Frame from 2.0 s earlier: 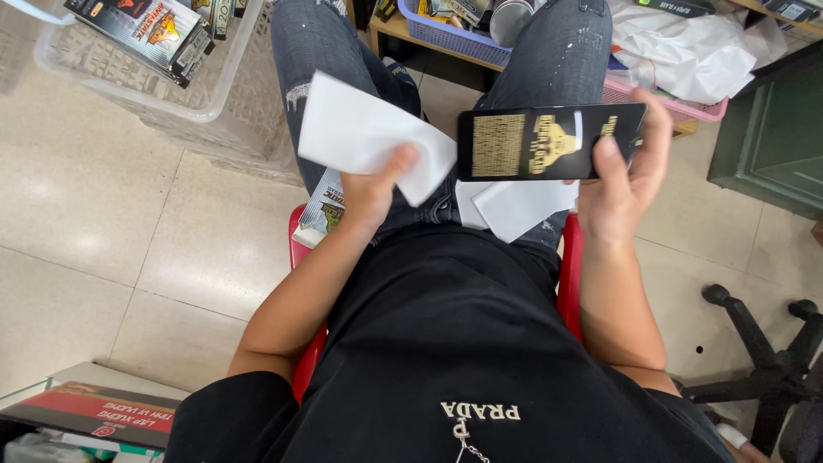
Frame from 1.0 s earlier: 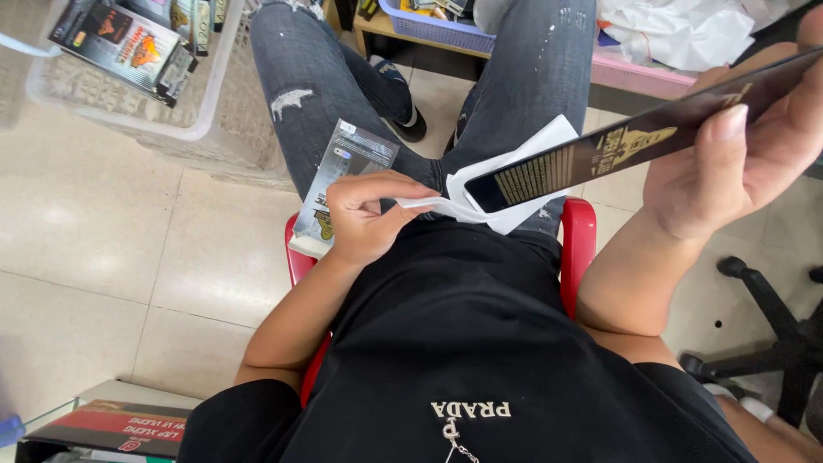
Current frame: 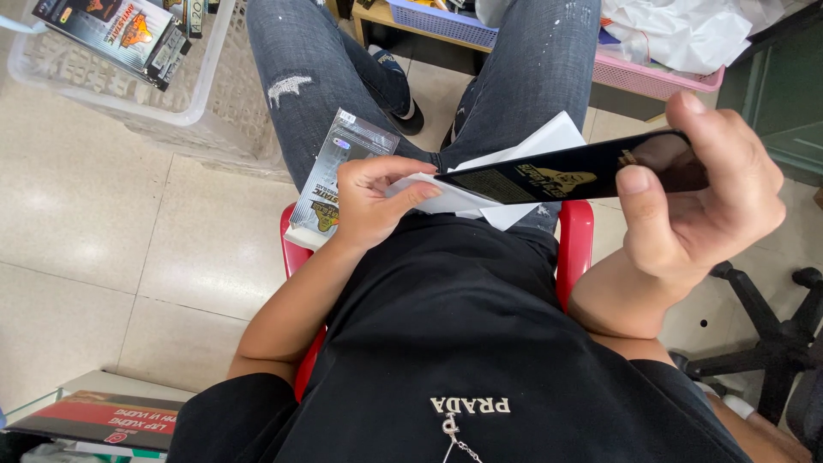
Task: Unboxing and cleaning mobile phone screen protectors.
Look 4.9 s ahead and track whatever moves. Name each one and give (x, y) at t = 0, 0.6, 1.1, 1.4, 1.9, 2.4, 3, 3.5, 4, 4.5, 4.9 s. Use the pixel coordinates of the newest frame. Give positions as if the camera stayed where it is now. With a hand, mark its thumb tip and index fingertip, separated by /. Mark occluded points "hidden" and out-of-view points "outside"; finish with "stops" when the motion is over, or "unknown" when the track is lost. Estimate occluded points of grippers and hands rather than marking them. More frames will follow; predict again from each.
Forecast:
black screen protector with gold print: (547, 177) (435, 165) hidden hidden hidden hidden hidden hidden hidden hidden hidden
white protective sleeve: (444, 197) (431, 183) (460, 179) (469, 168) (495, 137) (578, 90) (574, 164) (485, 194) (418, 201) hidden hidden
silver screen protector box with gorilla logo: (332, 177) (332, 177) (338, 194) (350, 187) (353, 187) (402, 128) (391, 177) (409, 189) (413, 191) (370, 181) (364, 183)
white protective sleeve: (538, 145) (538, 145) (538, 145) (538, 145) (538, 145) (538, 145) (538, 145) (538, 145) (538, 145) (528, 175) (528, 176)
left hand: (433, 191)/(430, 169) (416, 180)/(409, 161) (333, 139)/(360, 122) (352, 187)/(402, 177) (319, 207)/(352, 134) (383, 146)/(356, 107) (384, 185)/(331, 150) (405, 205)/(374, 186) (420, 206)/(383, 171) (394, 170)/(390, 130) (394, 168)/(388, 118)
right hand: (624, 170)/(675, 102) (458, 185)/(463, 162) (492, 175)/(495, 148) (504, 160)/(508, 140) (550, 126)/(559, 107) (625, 110)/(660, 88) (623, 179)/(714, 142) (565, 189)/(590, 180) (461, 225)/(441, 165) (547, 190)/(583, 122) (573, 162)/(591, 143)

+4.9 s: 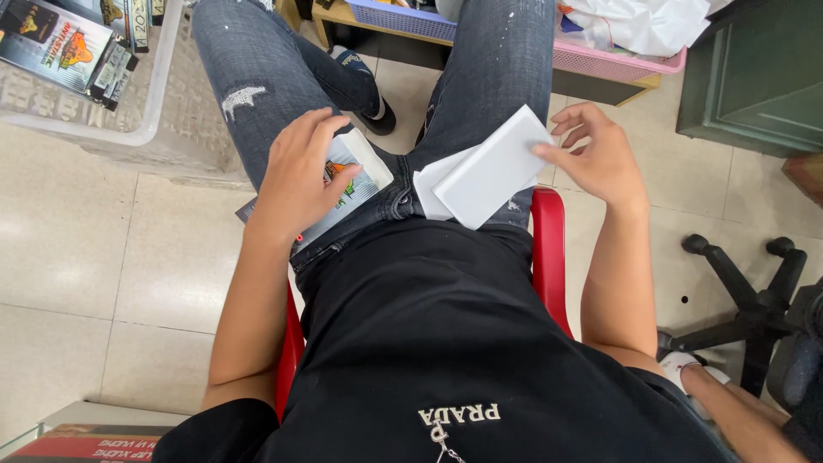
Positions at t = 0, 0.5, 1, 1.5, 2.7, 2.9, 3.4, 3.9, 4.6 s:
silver screen protector box with gorilla logo: (334, 186) (306, 203) stops
white protective sleeve: (496, 167) (538, 130) (455, 203) (447, 232) (318, 233) (289, 238) (192, 234) (210, 192) (310, 192)
plain black screen protector: hidden hidden hidden (470, 216) (385, 240) (354, 249) (278, 238) (294, 203) (361, 225)
left hand: (358, 171)/(345, 120) (409, 183)/(410, 144) (425, 260)/(470, 194) (438, 279)/(472, 225) (318, 275)/(406, 207) (301, 292)/(392, 222) (205, 275)/(339, 197) (220, 207)/(334, 168) (303, 203)/(396, 187)
right hand: (539, 150)/(556, 129) (583, 104)/(580, 98) (454, 181)/(469, 163) (464, 225)/(486, 216) (414, 193)/(426, 177) (358, 189)/(360, 170) (325, 272)/(310, 181) (350, 334)/(302, 309) (378, 216)/(306, 117)

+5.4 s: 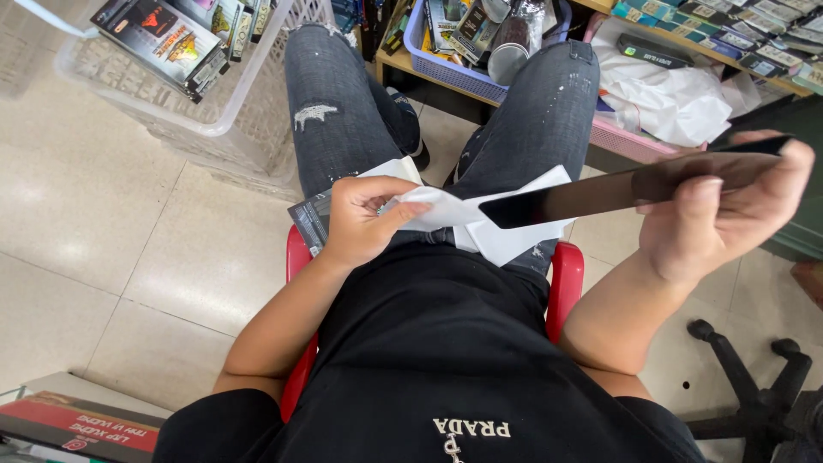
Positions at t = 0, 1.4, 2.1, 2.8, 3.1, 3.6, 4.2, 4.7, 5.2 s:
silver screen protector box with gorilla logo: (337, 206) (337, 206) (337, 206) (378, 198) (363, 199) (370, 200) (405, 176) (406, 193) (412, 196)
white protective sleeve: (437, 210) (451, 215) (442, 206) (456, 197) (488, 182) (494, 162) (499, 160) (499, 229) (468, 200)
plain black screen protector: (624, 189) (537, 192) (466, 194) hidden hidden hidden hidden hidden hidden
left hand: (421, 206)/(426, 195) (442, 215)/(445, 201) (426, 201)/(424, 187) (385, 182)/(388, 155) (322, 218)/(291, 188) (348, 230)/(325, 172) (411, 208)/(409, 131) (424, 219)/(420, 177) (430, 220)/(412, 159)
right hand: (693, 183)/(759, 141) (561, 185)/(622, 148) (460, 226)/(477, 187) (483, 196)/(485, 174) (523, 183)/(536, 170) (534, 159)/(550, 148) (539, 177)/(570, 165) (531, 246)/(574, 223) (470, 235)/(506, 165)

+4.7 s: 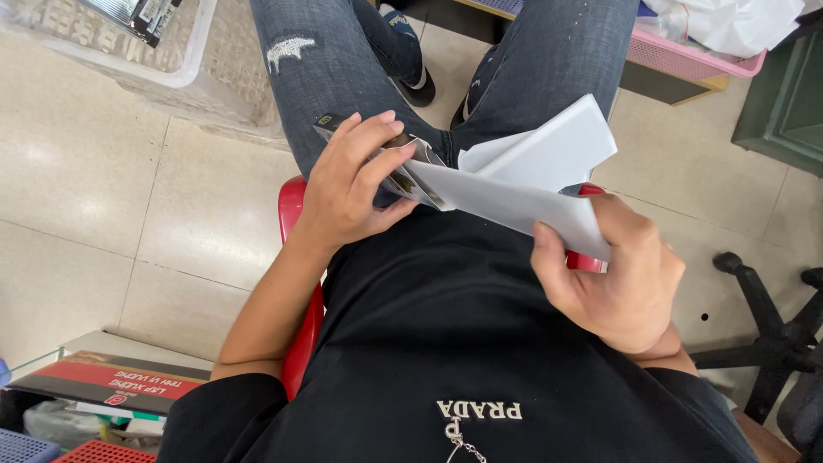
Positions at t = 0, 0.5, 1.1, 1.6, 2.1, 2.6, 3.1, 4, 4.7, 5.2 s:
silver screen protector box with gorilla logo: (392, 165) (396, 172) (416, 184) (414, 182) (414, 181) (387, 142) (367, 160) (346, 168) stops
white protective sleeve: (502, 206) (461, 180) (434, 174) (421, 182) hidden hidden hidden hidden hidden hidden
white protective sleeve: (553, 152) (553, 152) (553, 152) (553, 152) (553, 152) (553, 152) (541, 159) (508, 278) (496, 231) (465, 163)
black screen protector with gold print: hidden hidden hidden hidden hidden hidden hidden (497, 224) (570, 158) (638, 200)
left hand: (418, 190)/(406, 147) (424, 192)/(391, 130) (442, 214)/(414, 154) (440, 202)/(398, 153) (422, 203)/(394, 152) (382, 147)/(372, 91) (378, 140)/(367, 95) (453, 277)/(521, 207) (447, 238)/(520, 209) (435, 151)/(507, 145)
right hand: (539, 225)/(591, 200) (466, 218)/(506, 137) (453, 213)/(452, 189) (453, 210)/(447, 173) (442, 193)/(447, 180) (517, 176)/(526, 128) (582, 134)/(601, 109) (521, 249)/(531, 230) (621, 132)/(655, 115) outside/(790, 89)

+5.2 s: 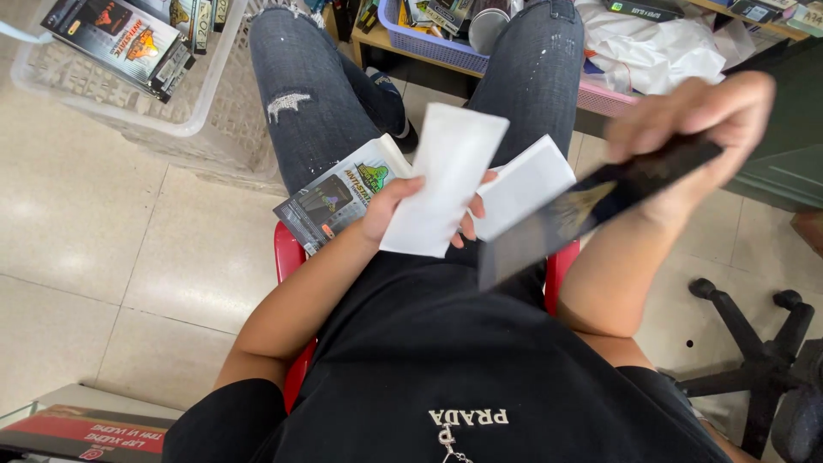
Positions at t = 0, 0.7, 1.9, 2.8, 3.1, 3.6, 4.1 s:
white protective sleeve: (444, 180) (430, 222) (402, 178) (391, 174) (392, 169) (432, 177) (436, 181)
black screen protector with gold print: (594, 208) (483, 211) (432, 164) (424, 155) (432, 153) (461, 176) (466, 189)
left hand: (420, 177)/(483, 172) (441, 181)/(512, 216) (386, 149)/(463, 156) (375, 145)/(443, 147) (379, 151)/(444, 145) (421, 169)/(479, 185) (426, 183)/(491, 191)
right hand: (723, 121)/(694, 112) (545, 164)/(510, 136) (464, 151)/(447, 112) (421, 286)/(385, 219) (431, 277)/(395, 213) (489, 237)/(446, 171) (508, 154)/(484, 94)

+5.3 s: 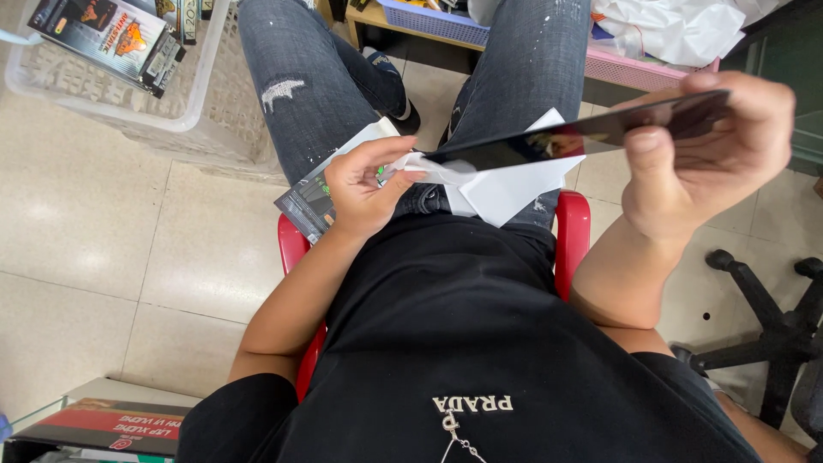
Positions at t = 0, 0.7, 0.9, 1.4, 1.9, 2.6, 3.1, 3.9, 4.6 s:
silver screen protector box with gorilla logo: (328, 184) (328, 184) (328, 184) (328, 184) (362, 181) (376, 164) (386, 175) (413, 182) (386, 171)
white protective sleeve: (431, 170) (439, 167) (441, 169) (434, 162) (457, 127) (494, 169) (473, 171) hidden hidden
black screen protector with gold print: (559, 141) (526, 145) (496, 140) (449, 139) hidden hidden hidden hidden hidden
left hand: (418, 174)/(407, 140) (430, 167)/(425, 144) (426, 164)/(421, 143) (421, 165)/(414, 137) (390, 212)/(385, 134) (407, 187)/(389, 124) (424, 204)/(416, 128) (443, 211)/(428, 129) (408, 205)/(398, 116)
right hand: (630, 138)/(688, 95) (561, 123)/(601, 86) (517, 129)/(572, 93) (451, 182)/(440, 130) (511, 123)/(528, 111) (550, 188)/(599, 181) (503, 190)/(526, 139) (456, 180)/(464, 158) (516, 173)/(530, 114)

